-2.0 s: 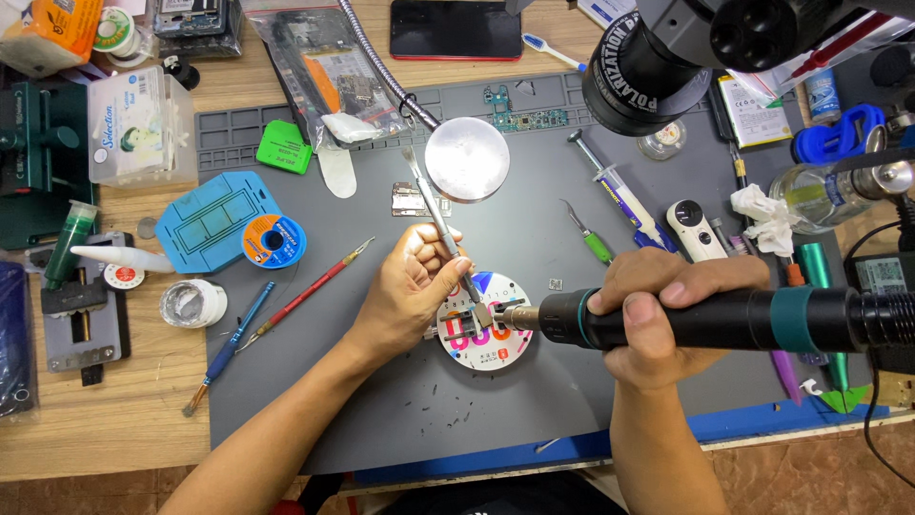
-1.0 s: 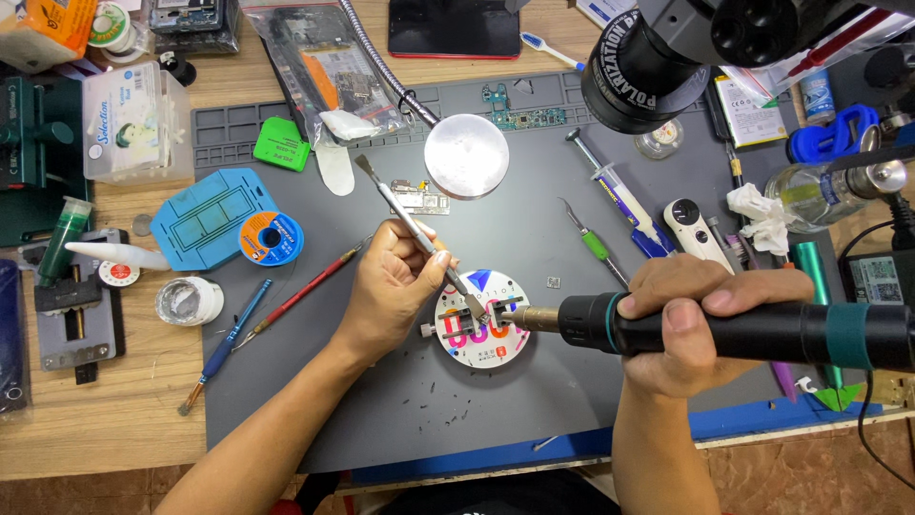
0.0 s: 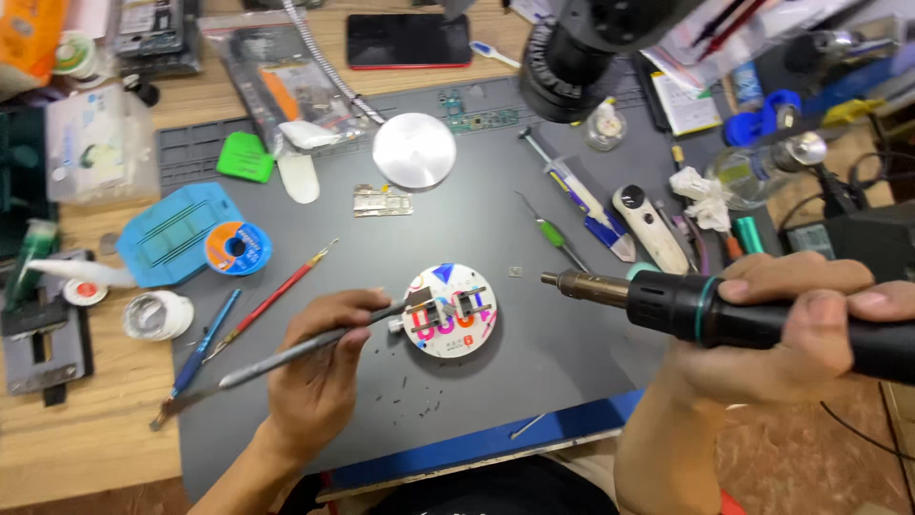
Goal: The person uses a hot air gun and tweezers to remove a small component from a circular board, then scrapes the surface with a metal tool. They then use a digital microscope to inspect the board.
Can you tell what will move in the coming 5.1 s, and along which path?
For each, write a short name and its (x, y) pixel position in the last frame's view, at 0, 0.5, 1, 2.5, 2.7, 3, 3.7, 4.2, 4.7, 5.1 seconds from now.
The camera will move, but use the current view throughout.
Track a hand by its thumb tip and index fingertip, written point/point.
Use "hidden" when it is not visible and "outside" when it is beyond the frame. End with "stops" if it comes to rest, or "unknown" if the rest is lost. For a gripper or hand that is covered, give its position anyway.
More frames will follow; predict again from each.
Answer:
black and teal hot air gun: (758, 318) (603, 316) (609, 313) outside outside hidden hidden hidden hidden hidden
double-ended metal scraper: (293, 353) (312, 302) (311, 347) (448, 364) (483, 411) (502, 422) (515, 426) (516, 420) (514, 411) (515, 410)
left hand: (355, 332)/(361, 318) (328, 297)/(343, 289) (357, 341)/(361, 322) (453, 393)/(466, 374) (493, 391)/(501, 381) (513, 403)/(514, 395) (509, 397)/(516, 394) (492, 397)/(508, 380) (487, 383)/(502, 368) (491, 379)/(502, 366)
right hand: (821, 297)/(842, 296) (551, 283)/(594, 282) (564, 277)/(610, 274) outside outside unknown

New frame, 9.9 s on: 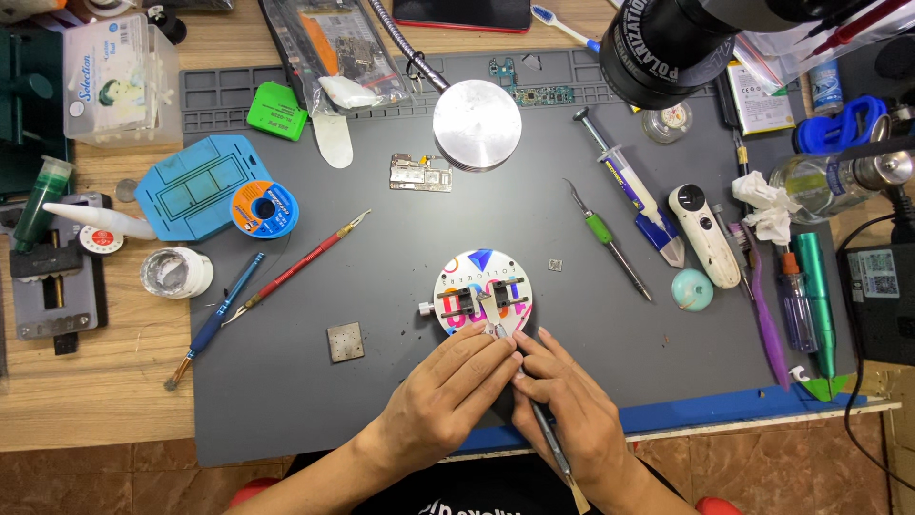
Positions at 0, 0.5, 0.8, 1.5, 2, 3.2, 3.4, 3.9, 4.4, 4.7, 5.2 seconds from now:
double-ended metal scraper: (532, 401) (533, 396) (536, 400) (545, 391) (550, 393) (555, 385) (556, 386) (556, 381) (551, 388) stops
right hand: (515, 390)/(516, 385) (515, 390)/(515, 379) (520, 394)/(521, 389) (528, 385)/(529, 379) (533, 387)/(534, 382) (538, 384)/(533, 377) (539, 384)/(533, 377) (536, 378)/(530, 370) (532, 383)/(528, 374) (531, 380)/(529, 375) (527, 375)/(527, 373)

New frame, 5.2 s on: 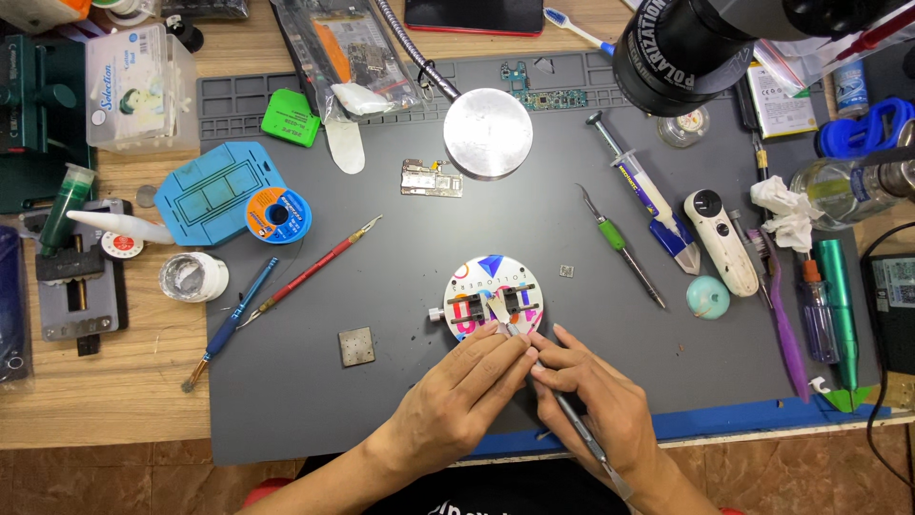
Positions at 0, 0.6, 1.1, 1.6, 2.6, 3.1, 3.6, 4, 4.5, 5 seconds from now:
double-ended metal scraper: (559, 399) (563, 407) (598, 470) (569, 418) (561, 408) (561, 403) (567, 399) (564, 394) stops
left hand: (510, 375)/(531, 352) (522, 394)/(530, 365) (469, 363)/(465, 356) (514, 403)/(521, 376) (512, 391)/(521, 376) (511, 390)/(523, 370) (511, 385)/(527, 367) (516, 385)/(526, 360) stops
right hand: (536, 384)/(536, 381) (552, 398)/(552, 384) (592, 482)/(573, 452) (530, 377)/(545, 377) (525, 375)/(532, 370) (527, 373)/(534, 370) (532, 370)/(540, 369) (527, 368)/(532, 361) stops

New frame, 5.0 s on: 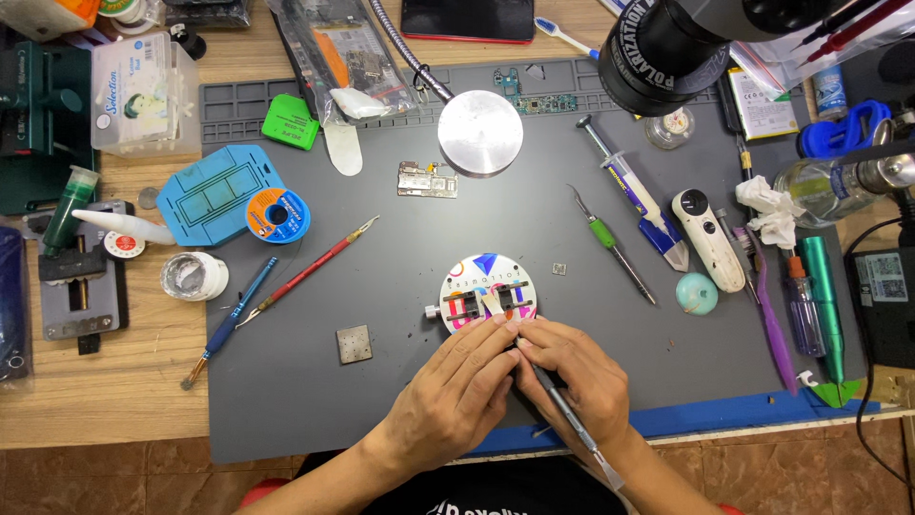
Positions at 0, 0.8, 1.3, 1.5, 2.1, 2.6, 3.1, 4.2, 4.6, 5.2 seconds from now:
double-ended metal scraper: (552, 389) (562, 399) (546, 402) (543, 402) (542, 397) (544, 399) (542, 394) (652, 376) (668, 388) (591, 399)
left hand: (509, 374)/(516, 350) (510, 388)/(528, 365) (511, 388)/(523, 366) (511, 387)/(521, 364) (509, 382)/(519, 357) (510, 380)/(519, 356) (507, 377)/(518, 351) (500, 355)/(489, 260) (487, 366)/(495, 263) (498, 372)/(469, 267)
right hand: (520, 359)/(521, 352) (531, 368)/(534, 356) (518, 375)/(524, 370) (514, 376)/(521, 368) (512, 370)/(519, 361) (513, 368)/(518, 360) (511, 365)/(516, 359) (617, 348)/(612, 331) (625, 360)/(627, 334) (556, 373)/(549, 356)

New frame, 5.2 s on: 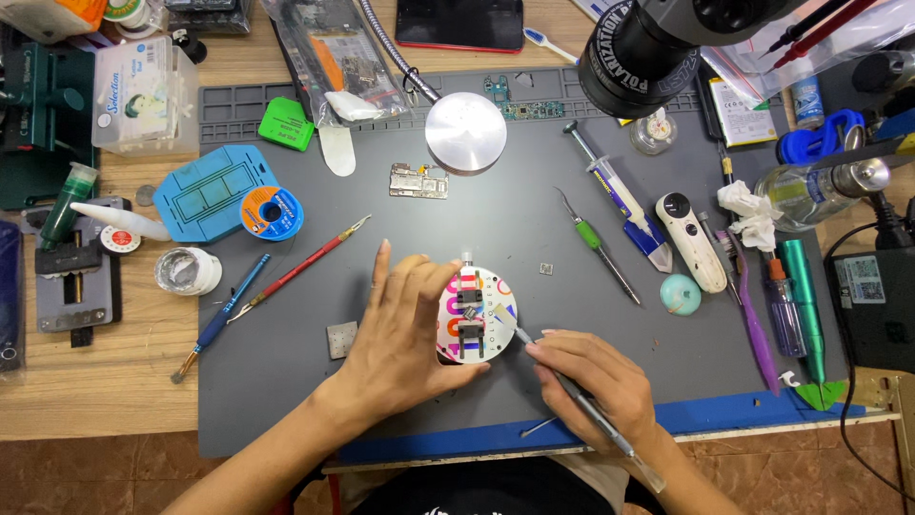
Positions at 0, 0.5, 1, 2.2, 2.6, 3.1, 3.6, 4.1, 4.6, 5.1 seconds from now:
double-ended metal scraper: (575, 393) (543, 397) (543, 396) (539, 392) (540, 393) (541, 393) (540, 394) (542, 394) (541, 390) (539, 386)
left hand: (486, 368)/(458, 263) (487, 360)/(452, 267) (486, 351)/(452, 271) stops
right hand: (542, 368)/(535, 351) (515, 375)/(508, 351) (513, 372)/(505, 350) (510, 367)/(501, 347) stops

